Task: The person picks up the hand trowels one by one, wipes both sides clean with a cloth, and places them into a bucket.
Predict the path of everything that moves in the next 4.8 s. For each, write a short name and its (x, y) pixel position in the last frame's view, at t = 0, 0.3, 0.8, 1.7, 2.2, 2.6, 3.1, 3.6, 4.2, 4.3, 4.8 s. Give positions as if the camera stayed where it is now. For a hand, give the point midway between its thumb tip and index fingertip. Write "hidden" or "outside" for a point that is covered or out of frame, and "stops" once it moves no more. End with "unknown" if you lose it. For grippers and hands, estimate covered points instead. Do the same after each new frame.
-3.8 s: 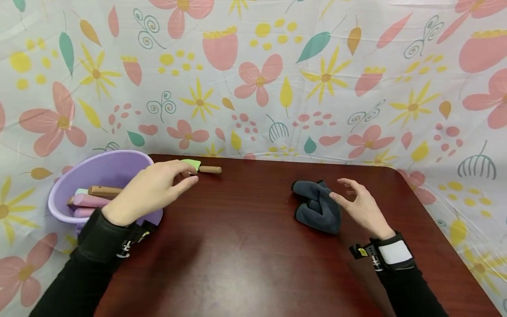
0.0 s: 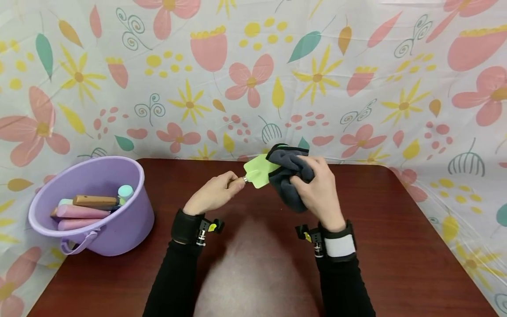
light green hand trowel with wooden handle: (253, 175) (258, 180) (255, 185) (263, 187) (260, 184) (264, 187) (261, 189) (266, 185) (263, 180) (261, 180) (262, 176)
dark gray cloth: (290, 174) (280, 172) (273, 176) (297, 173) (296, 168) (279, 169) (276, 171) (292, 169) (307, 167) (307, 166) (287, 169)
left hand: (249, 187) (256, 189) (263, 192) (262, 192) (259, 190) (264, 193) (268, 194) (266, 192) (262, 187) stops
right hand: (302, 166) (291, 168) (280, 174) (307, 168) (308, 164) (290, 166) (287, 167) (302, 164) (321, 161) (321, 160) (299, 165)

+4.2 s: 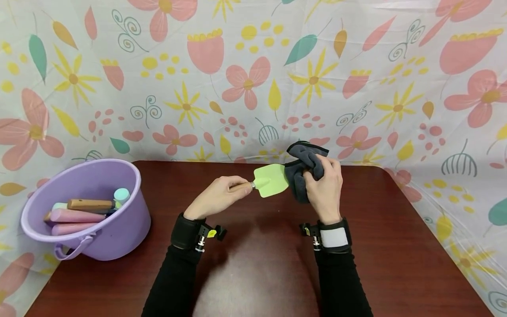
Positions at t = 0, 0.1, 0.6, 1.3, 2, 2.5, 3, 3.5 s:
light green hand trowel with wooden handle: (261, 182) (259, 182) (259, 178) (263, 178) (266, 176) (268, 175) (270, 178) (271, 181)
dark gray cloth: (304, 168) (305, 168) (285, 170) (283, 170) (315, 162) (307, 168) (283, 169) hidden
right hand: (318, 162) (318, 162) (296, 166) (293, 167) (326, 159) (317, 159) (304, 162) unknown

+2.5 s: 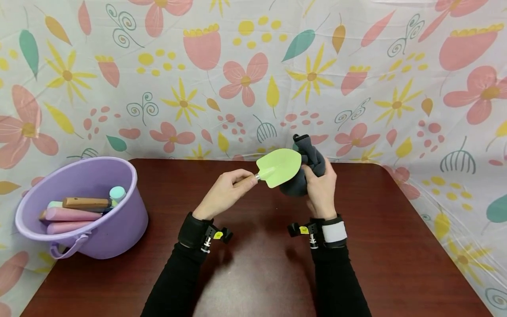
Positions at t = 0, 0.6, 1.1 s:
dark gray cloth: (305, 166) (281, 167) hidden
right hand: (315, 156) (302, 159) unknown

